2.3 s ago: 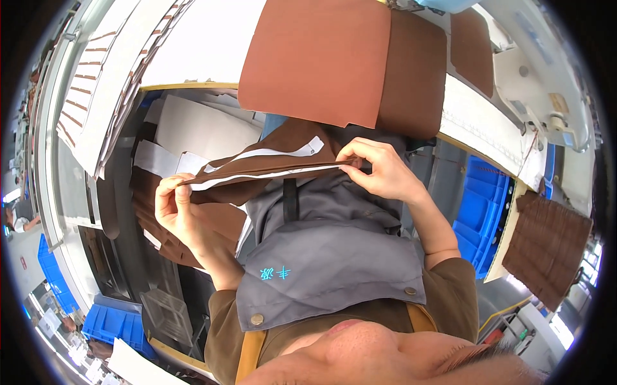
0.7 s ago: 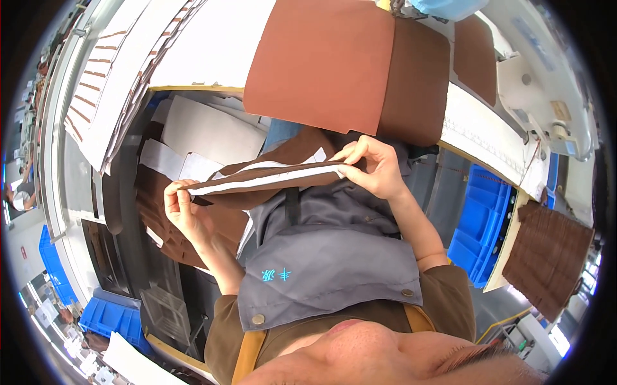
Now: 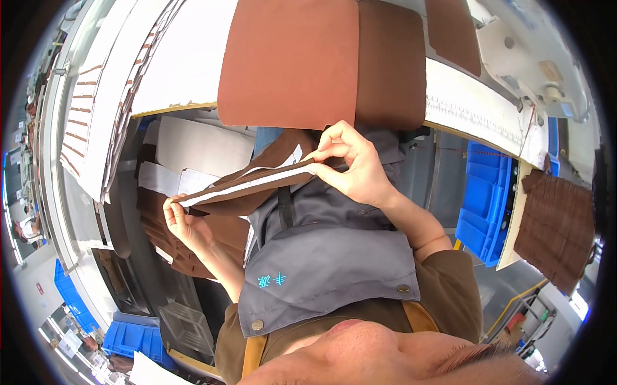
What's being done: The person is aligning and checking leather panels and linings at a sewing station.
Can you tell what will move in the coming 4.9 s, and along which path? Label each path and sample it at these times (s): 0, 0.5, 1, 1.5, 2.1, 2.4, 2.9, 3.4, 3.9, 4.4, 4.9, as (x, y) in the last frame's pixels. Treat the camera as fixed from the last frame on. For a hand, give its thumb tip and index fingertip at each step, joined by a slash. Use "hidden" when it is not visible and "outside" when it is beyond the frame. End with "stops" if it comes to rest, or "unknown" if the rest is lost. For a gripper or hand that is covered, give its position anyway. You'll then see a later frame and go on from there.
brown fabric lining with white strips: (253, 183) (253, 182) (252, 179) (265, 180) (269, 181) (269, 182) (267, 185) (252, 189) (250, 188) stops
left hand: (173, 205)/(174, 201) (173, 201)/(176, 197) (184, 205)/(182, 202) (209, 209)/(201, 206) (216, 215)/(208, 214) (216, 215)/(210, 212) (211, 214)/(208, 214) (179, 214)/(180, 210) (169, 207)/(173, 203) (179, 196)/(181, 186) (184, 193)/(186, 183)
right hand: (311, 168)/(325, 153) (312, 170)/(312, 157) (336, 157)/(332, 144) (360, 137)/(359, 124) (363, 132)/(361, 119) (366, 132)/(364, 118) (367, 139)/(366, 127) (337, 161)/(333, 150) (315, 181)/(313, 171) (301, 172)/(302, 163) (302, 173)/(301, 150)

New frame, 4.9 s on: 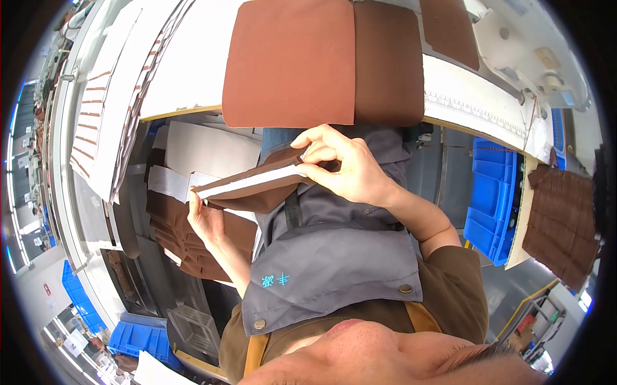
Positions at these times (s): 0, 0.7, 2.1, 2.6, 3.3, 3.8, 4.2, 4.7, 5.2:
brown fabric lining with white strips: (253, 185) (280, 171) (271, 184) (273, 176) (210, 247) outside outside stops
brown fabric lining with white strips: hidden hidden hidden hidden outside outside outside outside (184, 230)
left hand: (192, 194)/(193, 185) (204, 203)/(197, 202) (201, 193)/(204, 185) (200, 192)/(200, 182) (188, 306)/(176, 302) outside outside outside (139, 281)/(135, 276)
right hand: (302, 170)/(301, 147) (357, 137)/(354, 131) (313, 151)/(310, 155) (318, 139)/(315, 142) (189, 187)/(167, 178) (261, 144)/(260, 133) (262, 143)/(264, 127) (255, 163)/(257, 151) (214, 237)/(185, 199)

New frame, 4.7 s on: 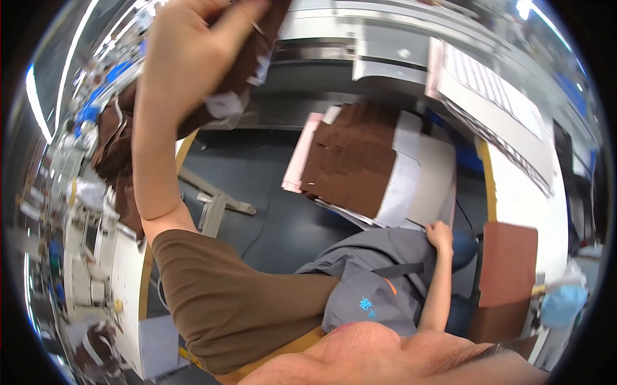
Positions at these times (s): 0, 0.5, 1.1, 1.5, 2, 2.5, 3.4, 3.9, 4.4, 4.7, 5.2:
brown fabric lining with white strips: (239, 67) (477, 203) (434, 215) (441, 216) (448, 212) (454, 223) (456, 228) (460, 226) (464, 222) (458, 224) (444, 228)
left hand: (258, 5)/outside (468, 153)/(475, 155) (452, 171)/(455, 166) (449, 168)/(456, 155) (454, 182)/(457, 177) (457, 223)/(468, 210) (453, 226)/(461, 220) (450, 224)/(460, 220) (442, 231)/(457, 225) (444, 229)/(452, 222) (435, 227)/(437, 223)
right hand: (426, 225)/(431, 227) (472, 227)/(505, 222) (443, 206)/(446, 198) (436, 207)/(437, 195) (453, 218)/(455, 211) (468, 220)/(470, 216) (464, 236)/(473, 229) (458, 240)/(466, 231) (459, 244)/(465, 238) (455, 241)/(463, 237) (446, 235)/(446, 234)

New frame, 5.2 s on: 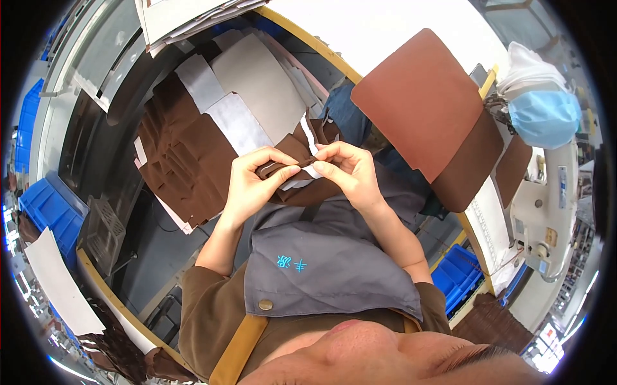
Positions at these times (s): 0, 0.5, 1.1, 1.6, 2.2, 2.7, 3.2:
brown fabric lining with white strips: (305, 166) (308, 164) (310, 160) (304, 165) (280, 158) (273, 157) (268, 161)
left hand: (296, 170)/(294, 164) (296, 170)/(295, 165) (291, 179)/(290, 169) (283, 183)/(280, 178) (172, 150)/(169, 145) (163, 158)/(161, 158) (165, 156)/(164, 152)
right hand: (316, 166)/(316, 161) (312, 168)/(311, 162) (303, 175)/(305, 172) (301, 184)/(299, 157) (344, 172)/(346, 163) (337, 172)/(339, 168) (333, 174)/(326, 154)

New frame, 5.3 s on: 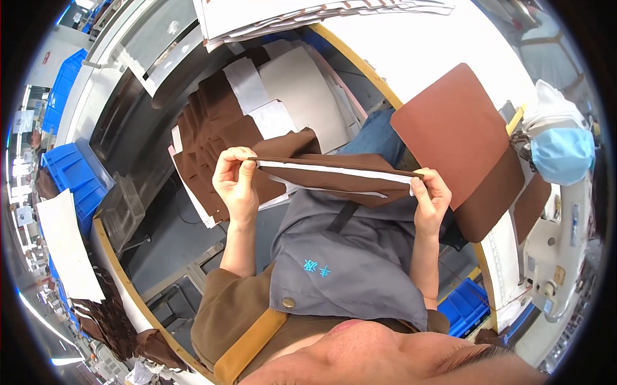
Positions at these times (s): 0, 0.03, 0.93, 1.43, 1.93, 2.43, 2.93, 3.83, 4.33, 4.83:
brown fabric lining with white strips: (328, 173) (329, 174) (331, 170) (329, 168) (332, 169) (334, 169) (339, 175) (368, 163) (102, 294) (158, 380)
left hand: (253, 159)/(247, 158) (254, 159)/(248, 158) (235, 148)/(239, 141) (240, 145)/(239, 140) (242, 145)/(240, 141) (256, 150)/(251, 149) (273, 160)/(266, 161) (272, 162)/(294, 135) (110, 306)/(89, 301) (145, 347)/(142, 349)
right hand: (413, 178)/(411, 181) (413, 179)/(411, 181) (392, 186)/(394, 182) (394, 187)/(396, 184) (401, 187)/(403, 185) (419, 186)/(417, 183) (425, 196)/(425, 189) (436, 150)/(425, 148) (310, 116)/(295, 107) (339, 142)/(345, 135)

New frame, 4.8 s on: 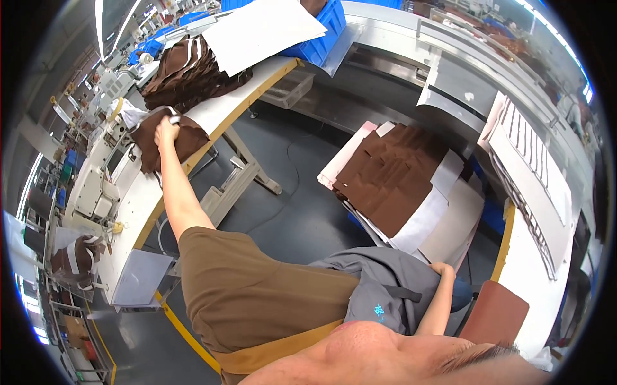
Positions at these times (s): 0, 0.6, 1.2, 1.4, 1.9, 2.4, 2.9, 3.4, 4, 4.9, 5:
brown fabric lining with white strips: (172, 138) (189, 129) stops
brown fabric lining with white strips: (181, 60) (182, 62) (195, 69) (189, 66) (187, 60) (395, 177) (423, 247) (424, 243) (430, 274) (466, 266) (468, 265)
brown fabric lining with white strips: hidden hidden hidden hidden (192, 77) (415, 110) (342, 61) (199, 67) stops
left hand: (173, 123)/(168, 118) (165, 87)/(161, 82) (175, 74)/(169, 70) (167, 74)/(169, 74) (168, 58)/(166, 56) (378, 133)/(406, 128) (278, 11)/(283, 21) (259, 51)/(266, 33) (404, 261)/(417, 259) (449, 250)/(474, 249) (446, 258)/(456, 256)
right hand: (429, 264)/(433, 267) (436, 272)/(440, 277) (435, 274)/(438, 278) (435, 271)/(438, 276) (434, 269)/(437, 276) (420, 246)/(456, 228) (407, 263)/(409, 266) (409, 269)/(420, 270) (400, 284)/(405, 280) (454, 282)/(459, 279) (461, 282)/(467, 281)

